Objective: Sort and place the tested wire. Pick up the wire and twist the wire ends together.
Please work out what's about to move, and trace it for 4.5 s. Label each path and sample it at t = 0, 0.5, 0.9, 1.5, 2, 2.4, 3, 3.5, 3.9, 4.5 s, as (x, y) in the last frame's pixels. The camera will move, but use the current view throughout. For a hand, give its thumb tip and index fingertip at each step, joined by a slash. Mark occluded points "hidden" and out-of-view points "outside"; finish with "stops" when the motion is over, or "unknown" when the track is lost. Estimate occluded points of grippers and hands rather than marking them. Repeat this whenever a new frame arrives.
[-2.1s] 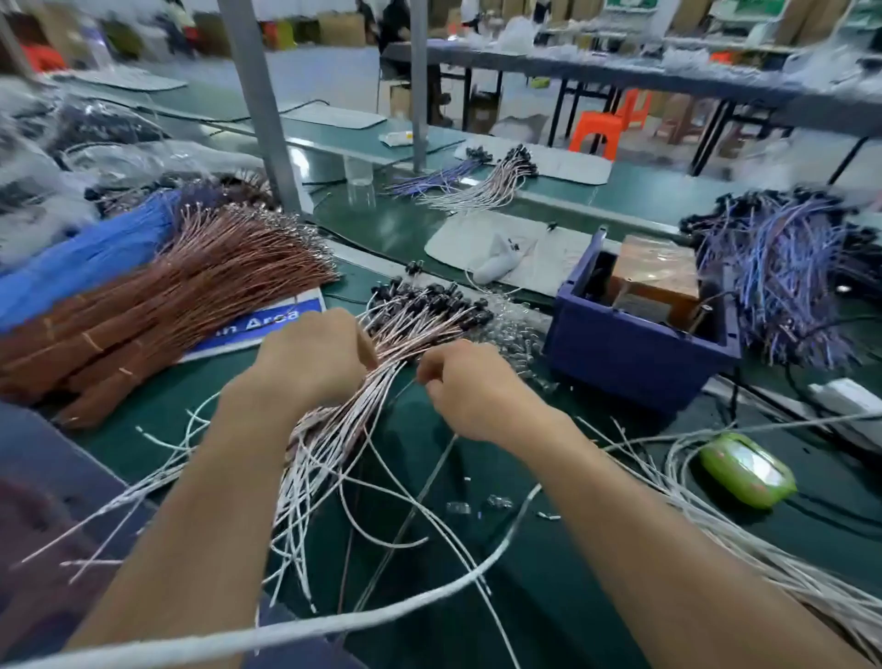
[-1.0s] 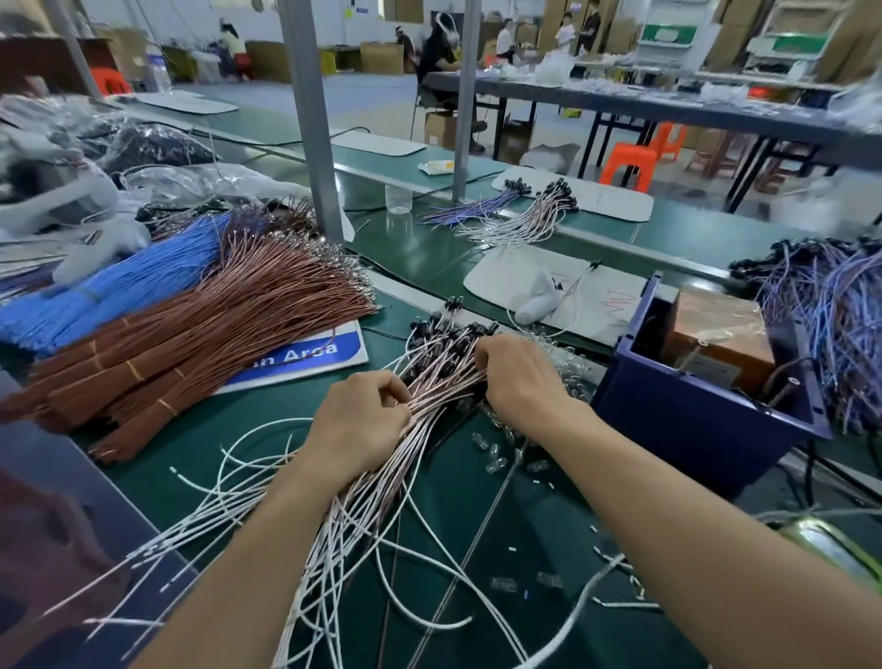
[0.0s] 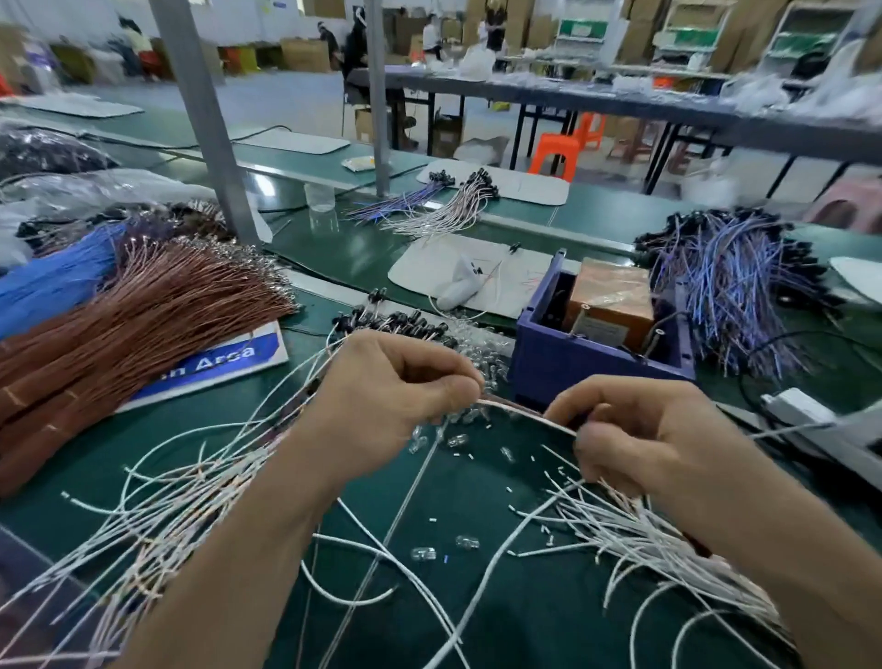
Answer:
white and brown wire with black socket: (524, 412) (669, 443) (694, 453) (675, 437) (674, 456) (662, 453) (663, 457) (640, 485) (630, 477) (621, 477)
left hand: (477, 396)/(483, 384) (585, 440)/(595, 445) (580, 472)/(586, 476) (636, 480)/(638, 471) (587, 446)/(603, 436) (561, 427)/(579, 407) (630, 454)/(630, 435) (544, 391)/(581, 430) (568, 392)/(551, 420) (568, 382)/(554, 417)
right hand: (570, 433)/(542, 422) (733, 435)/(740, 462) (736, 448)/(726, 453) (655, 464)/(658, 494) (729, 449)/(724, 469) (721, 451)/(717, 471) (698, 453)/(698, 472) (756, 444)/(732, 446) (697, 380)/(705, 408) (685, 385)/(696, 415)

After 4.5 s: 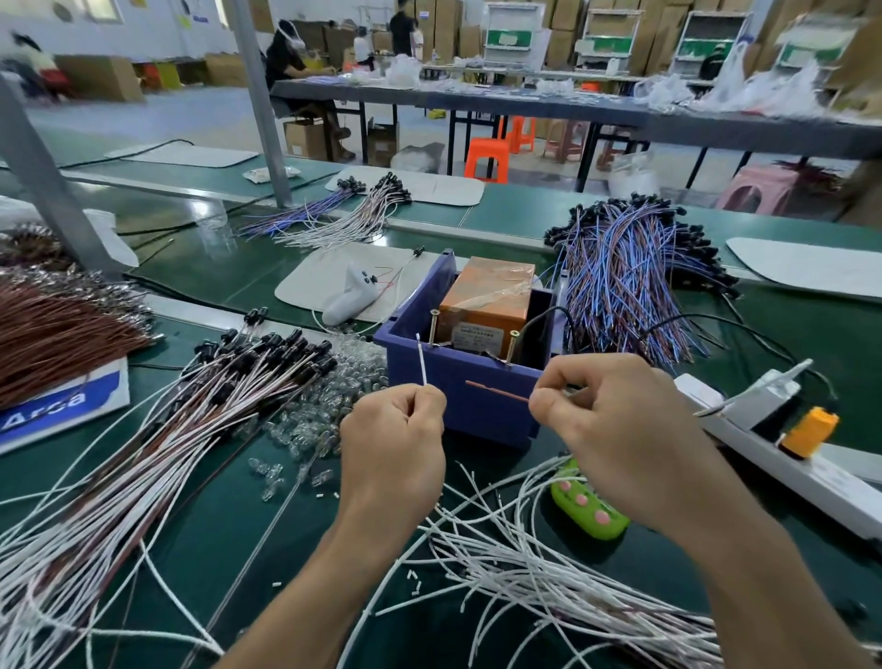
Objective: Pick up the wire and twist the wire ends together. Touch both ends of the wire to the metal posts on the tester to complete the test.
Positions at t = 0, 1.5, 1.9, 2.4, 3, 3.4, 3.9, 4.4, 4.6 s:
white and brown wire with black socket: (475, 503) (483, 508) (483, 511) (486, 515) (512, 523) outside outside hidden hidden
bundle of white and brown socket wires: (661, 628) (661, 628) (661, 628) (661, 628) (661, 628) (661, 628) outside outside outside
left hand: (427, 398)/(412, 439) (437, 389)/(428, 433) (437, 389)/(426, 432) (438, 394)/(428, 431) (409, 392)/(436, 424) (519, 477)/(535, 513) (497, 458)/(465, 511) (563, 640)/(577, 520) (556, 602)/(571, 550)
right hand: (533, 390)/(544, 423) (561, 366)/(563, 396) (548, 368)/(556, 394) (548, 360)/(552, 382) (593, 481)/(597, 499) (775, 585)/(808, 633) (714, 649)/(726, 648) (615, 661)/(631, 541) (628, 628)/(613, 587)

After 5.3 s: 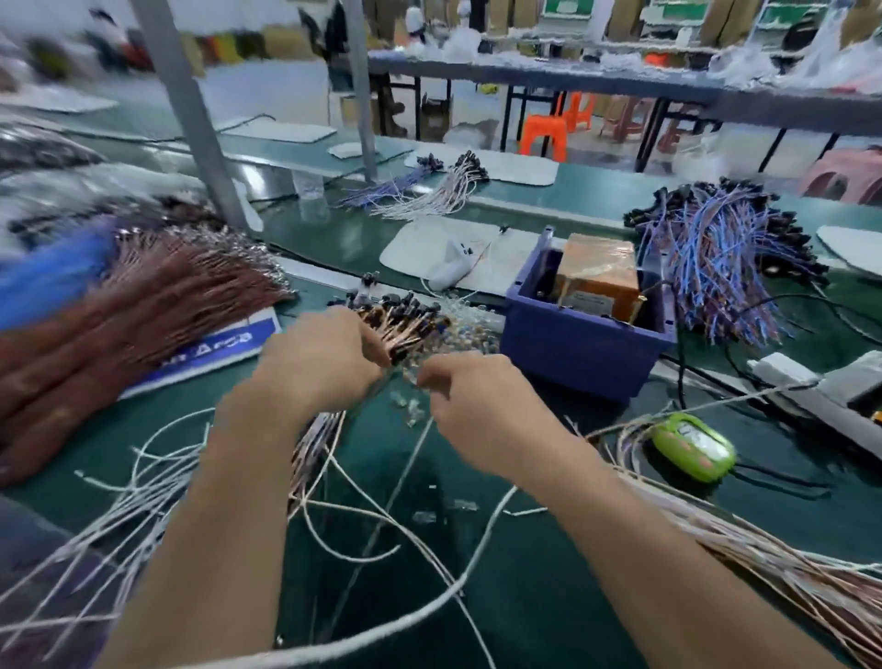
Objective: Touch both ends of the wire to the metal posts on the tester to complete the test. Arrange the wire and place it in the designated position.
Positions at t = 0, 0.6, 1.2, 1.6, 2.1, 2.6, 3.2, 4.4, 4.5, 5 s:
white and brown wire with black socket: hidden hidden (339, 348) (350, 343) (347, 329) (395, 334) (630, 350) (686, 549) (679, 554) (661, 526)
left hand: (375, 372)/(386, 372) (345, 391)/(322, 346) (315, 369)/(315, 360) (310, 364)/(306, 360) (298, 359)/(298, 358) (313, 356)/(316, 348) (553, 382)/(570, 368) (613, 418)/(613, 407) (615, 418)/(614, 407) (593, 413)/(600, 403)
right hand: (442, 394)/(415, 388) (401, 344)/(372, 337) (386, 322)/(362, 330) (417, 322)/(380, 324) (408, 307)/(388, 324) (474, 338)/(469, 358) (667, 425)/(658, 441) (688, 461)/(664, 435) (656, 460)/(649, 458) (687, 430)/(677, 449)

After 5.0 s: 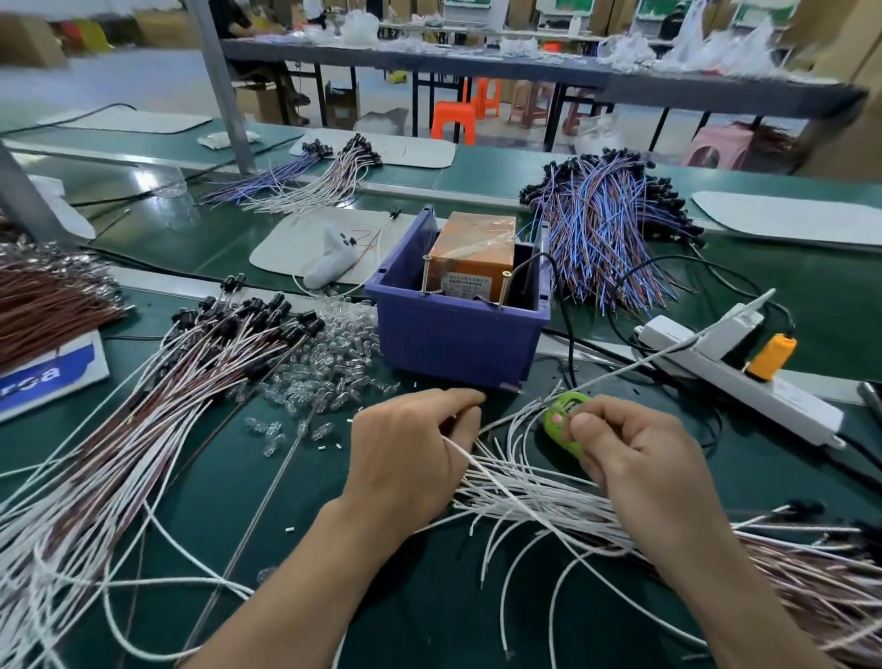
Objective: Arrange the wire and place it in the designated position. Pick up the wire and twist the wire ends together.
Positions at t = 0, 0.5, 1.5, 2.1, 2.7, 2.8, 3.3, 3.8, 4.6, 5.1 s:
white and brown wire with black socket: (551, 528) (502, 494) (536, 402) (528, 404) (528, 396) (526, 389) (497, 479) (444, 456) (492, 468) (506, 471)
left hand: (475, 410)/(484, 398) (487, 443)/(488, 420) (459, 387)/(454, 364) (435, 376)/(439, 360) (436, 378)/(445, 358) (451, 381)/(447, 364) (435, 365)/(456, 388) (396, 350)/(416, 390) (423, 342)/(433, 390) (430, 341)/(438, 390)
right hand: (573, 415)/(562, 439) (489, 447)/(491, 479) (571, 424)/(574, 432) (569, 427)/(573, 427) (568, 422)/(574, 421) (566, 417)/(573, 422) (601, 402)/(563, 413) (502, 316)/(507, 325) (542, 307)/(546, 327) (556, 306)/(558, 324)

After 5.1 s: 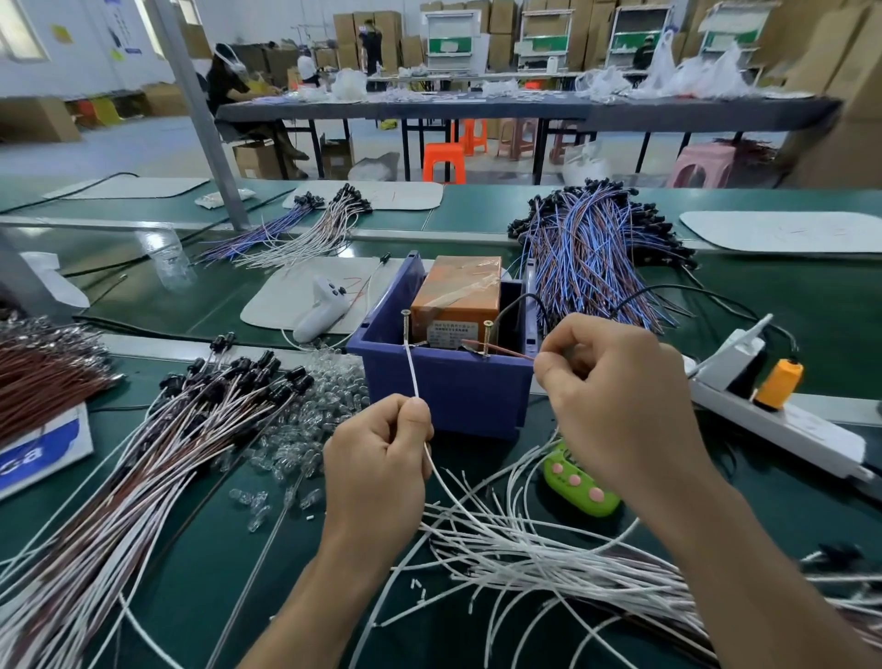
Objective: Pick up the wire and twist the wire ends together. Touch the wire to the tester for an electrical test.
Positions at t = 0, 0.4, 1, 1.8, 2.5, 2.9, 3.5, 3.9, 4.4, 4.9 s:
white and brown wire with black socket: (503, 538) (502, 539) (504, 538) (505, 536) (538, 545) (561, 548) (552, 530) (544, 529) (543, 528) (538, 534)
left hand: (415, 397)/(427, 449) (417, 400)/(429, 450) (402, 398)/(419, 443) (395, 402)/(416, 441) (391, 401)/(413, 438) (394, 399)/(418, 435) (397, 404)/(408, 449) (406, 403)/(414, 453) (408, 402)/(420, 444) (408, 404)/(421, 448)
right hand: (542, 354)/(545, 374) (547, 352)/(548, 371) (546, 350)/(547, 369) (543, 351)/(546, 370) (557, 344)/(552, 358) (603, 341)/(608, 356) (577, 352)/(578, 362) (548, 369)/(556, 381) (552, 363)/(560, 376) (544, 361)/(552, 373)

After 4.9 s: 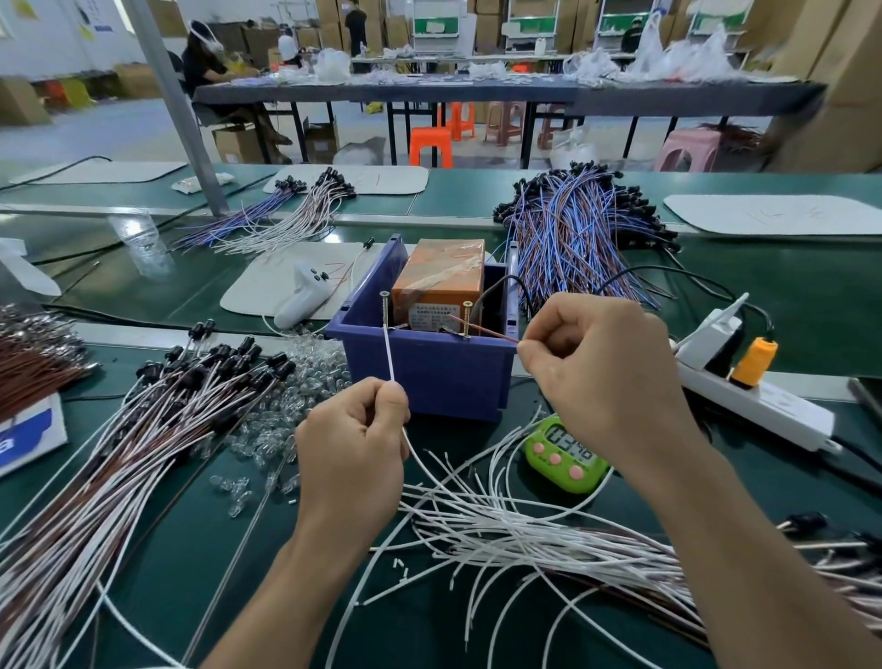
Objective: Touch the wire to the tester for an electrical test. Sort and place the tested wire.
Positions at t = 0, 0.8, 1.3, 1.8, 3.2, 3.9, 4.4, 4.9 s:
white and brown wire with black socket: (517, 510) (507, 521) (452, 603) (427, 463) (622, 419) (558, 527) (548, 517) (529, 503)
left hand: (388, 385)/(402, 430) (390, 386)/(400, 430) (380, 390)/(404, 432) (358, 374)/(383, 399) (519, 494)/(461, 535) (556, 520)/(538, 555) (545, 507)/(535, 535) (519, 504)/(507, 530)
right hand: (524, 341)/(531, 352) (518, 338)/(526, 351) (415, 417)/(431, 412) (477, 636)/(464, 561) (701, 384)/(674, 409) (539, 526)/(545, 580) (524, 495)/(544, 552) (507, 496)/(511, 533)

